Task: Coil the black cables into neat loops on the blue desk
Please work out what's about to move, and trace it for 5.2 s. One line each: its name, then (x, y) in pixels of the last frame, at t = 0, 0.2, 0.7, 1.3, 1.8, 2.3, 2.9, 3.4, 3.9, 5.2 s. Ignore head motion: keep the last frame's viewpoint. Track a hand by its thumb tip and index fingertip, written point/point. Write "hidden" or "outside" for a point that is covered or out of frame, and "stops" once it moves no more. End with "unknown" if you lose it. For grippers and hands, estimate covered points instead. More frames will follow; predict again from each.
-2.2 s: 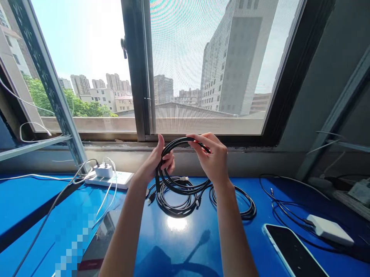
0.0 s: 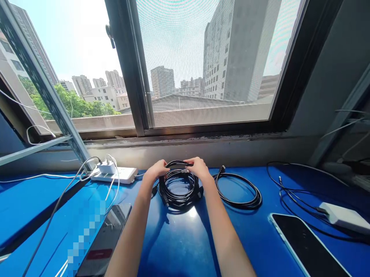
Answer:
black HDMI cable: (238, 191) (238, 191) (238, 191) (242, 203) (232, 231) (233, 248) (221, 235) (217, 227) (220, 236) (224, 242)
left hand: (173, 172)/(168, 169) (170, 175)/(169, 171) (198, 170)/(201, 168) (242, 219)/(242, 217) (257, 265)/(247, 246) unknown
right hand: (187, 168)/(182, 163) (185, 170)/(184, 167) (193, 154)/(189, 154) (180, 136)/(171, 137) (231, 188)/(223, 190) (221, 229)/(211, 240) (228, 217)/(226, 217) (221, 215)/(223, 208) (223, 224)/(222, 229) (250, 234)/(245, 217)

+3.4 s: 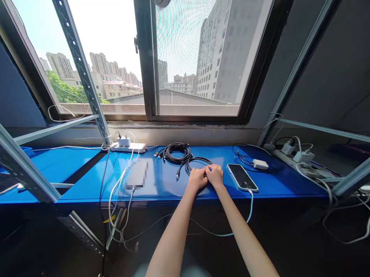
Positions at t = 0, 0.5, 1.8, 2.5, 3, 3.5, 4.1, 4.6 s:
black HDMI cable: (200, 168) (201, 170) (203, 169) (205, 169) (201, 162) (187, 156) (173, 112) (182, 106)
left hand: (207, 177)/(207, 173) (206, 179)/(208, 177) (210, 176)/(210, 176) (216, 180)/(213, 184) (209, 167)/(211, 172) (188, 169)/(194, 174) (175, 102)/(181, 110) (155, 96)/(160, 104)
right hand: (203, 165)/(204, 163) (203, 168)/(202, 172) (215, 163)/(214, 161) (218, 163)/(215, 168) (209, 164)/(207, 172) (212, 159)/(205, 170) (176, 115)/(173, 123) (204, 97)/(198, 103)

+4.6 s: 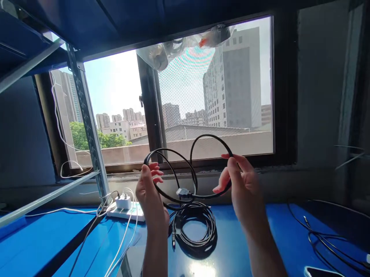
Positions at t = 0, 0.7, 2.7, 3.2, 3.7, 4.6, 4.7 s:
black HDMI cable: (188, 169) (176, 179) (201, 223) (194, 226) (190, 207) (205, 201) (217, 195)
left hand: (144, 161)/(155, 167) (112, 169)/(121, 168) (149, 168)/(152, 172) (160, 169)/(174, 186) (148, 173)/(149, 188) (184, 175)/(191, 195) (185, 182)/(189, 191)
right hand: (226, 157)/(215, 160) (270, 147)/(252, 152) unknown

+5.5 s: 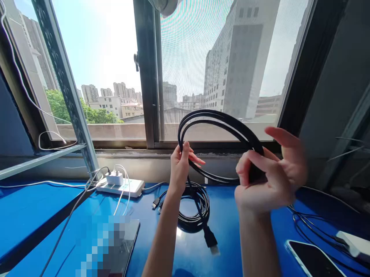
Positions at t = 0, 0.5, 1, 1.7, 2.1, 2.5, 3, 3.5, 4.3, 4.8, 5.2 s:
black HDMI cable: (219, 148) (185, 178) (205, 180) (209, 151) (221, 155) (219, 151) (207, 144) (198, 163) (188, 167) (183, 153) (190, 159)
left hand: (191, 139)/(192, 152) (167, 144)/(168, 157) (182, 150)/(182, 161) (187, 142)/(192, 163) (207, 154)/(204, 185) unknown
right hand: (248, 148)/(255, 133) (199, 163)/(196, 145) (208, 152)/(204, 141) (217, 143)/(219, 132) (231, 135)/(226, 127) (211, 147)/(206, 136) (218, 139)/(229, 132) (203, 146)/(205, 136) (197, 148)/(199, 142) (198, 140)/(201, 140) (199, 146)/(198, 171)

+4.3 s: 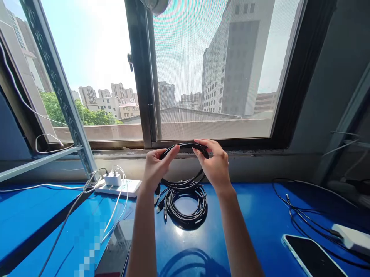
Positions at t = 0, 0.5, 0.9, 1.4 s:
black HDMI cable: (183, 165) (176, 152) (181, 158) (189, 170)
left hand: (183, 144)/(165, 165) (149, 138)/(146, 167) (146, 137)/(145, 167) (164, 136)/(162, 161)
right hand: (192, 147)/(194, 140) (191, 139)/(194, 138) (190, 144)/(191, 169) (195, 143)/(179, 159)

